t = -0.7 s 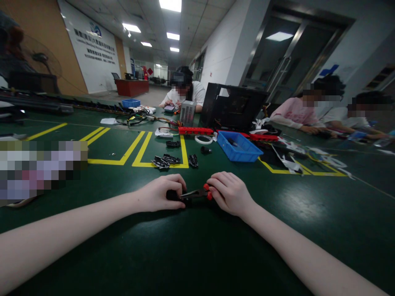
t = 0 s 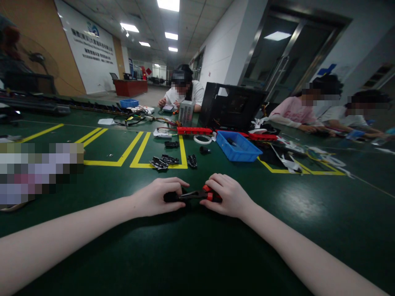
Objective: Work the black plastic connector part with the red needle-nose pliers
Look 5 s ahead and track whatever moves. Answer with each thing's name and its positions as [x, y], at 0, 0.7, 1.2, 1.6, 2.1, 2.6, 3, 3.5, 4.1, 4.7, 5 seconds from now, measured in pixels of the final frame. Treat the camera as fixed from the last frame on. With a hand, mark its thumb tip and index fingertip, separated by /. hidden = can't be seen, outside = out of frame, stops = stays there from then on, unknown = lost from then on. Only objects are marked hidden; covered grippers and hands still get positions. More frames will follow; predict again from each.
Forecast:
left hand: [184, 205]/[179, 202] [183, 209]/[194, 184] [184, 205]/[183, 192] [185, 202]/[182, 195] [184, 204]/[182, 195] [183, 205]/[183, 196] [185, 206]/[184, 195] [183, 207]/[185, 195] [184, 205]/[186, 193] [181, 203]/[179, 187] [181, 202]/[183, 189]
right hand: [201, 201]/[206, 189] [201, 200]/[205, 191] [201, 199]/[206, 189] [203, 193]/[207, 184] [201, 198]/[206, 188] [201, 199]/[204, 188] [201, 200]/[204, 189] [200, 202]/[204, 193] [200, 199]/[205, 192] stops

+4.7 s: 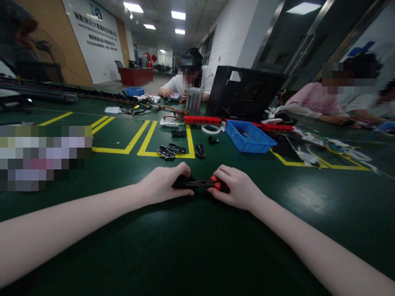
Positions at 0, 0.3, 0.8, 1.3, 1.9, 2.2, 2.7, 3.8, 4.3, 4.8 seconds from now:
red-handled needle-nose pliers: [210, 183] [210, 183] [210, 184] [211, 181] [213, 182] [212, 181] [212, 182] [211, 181] [213, 176] [212, 179]
left hand: [189, 192]/[188, 176] [189, 191]/[192, 178] [189, 192]/[192, 185] [191, 188]/[189, 179] [189, 190]/[193, 180] [191, 190]/[192, 181] [190, 190]/[187, 181] [189, 190]/[195, 181] [191, 187]/[193, 178] [190, 188]/[187, 182]
right hand: [209, 188]/[214, 183] [209, 187]/[214, 182] [209, 189]/[215, 182] [210, 185]/[214, 178] [211, 186]/[215, 180] [210, 186]/[215, 178] [211, 186]/[216, 179] [211, 185]/[213, 176] [213, 180]/[216, 173] [210, 183]/[217, 176]

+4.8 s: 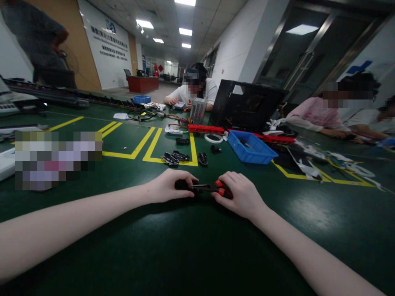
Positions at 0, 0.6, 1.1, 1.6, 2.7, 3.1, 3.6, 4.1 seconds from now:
red-handled needle-nose pliers: [215, 188] [214, 188] [215, 191] [216, 190] [215, 190] [215, 191] [217, 192] [214, 197]
black plastic connector part: [185, 186] [185, 185] [188, 188] [188, 190] [187, 190] [188, 190] [190, 193] [189, 196]
left hand: [193, 196]/[191, 190] [194, 194]/[196, 177] [193, 199]/[201, 178] [198, 202]/[201, 187] [199, 200]/[203, 189] [198, 201]/[203, 189] [200, 204]/[206, 193] [198, 209]/[207, 197]
right hand: [213, 192]/[219, 185] [212, 193]/[218, 186] [215, 195]/[218, 188] [215, 196]/[218, 190] [215, 195]/[218, 187] [215, 196]/[219, 188] [216, 197]/[219, 190] [215, 202]/[218, 192]

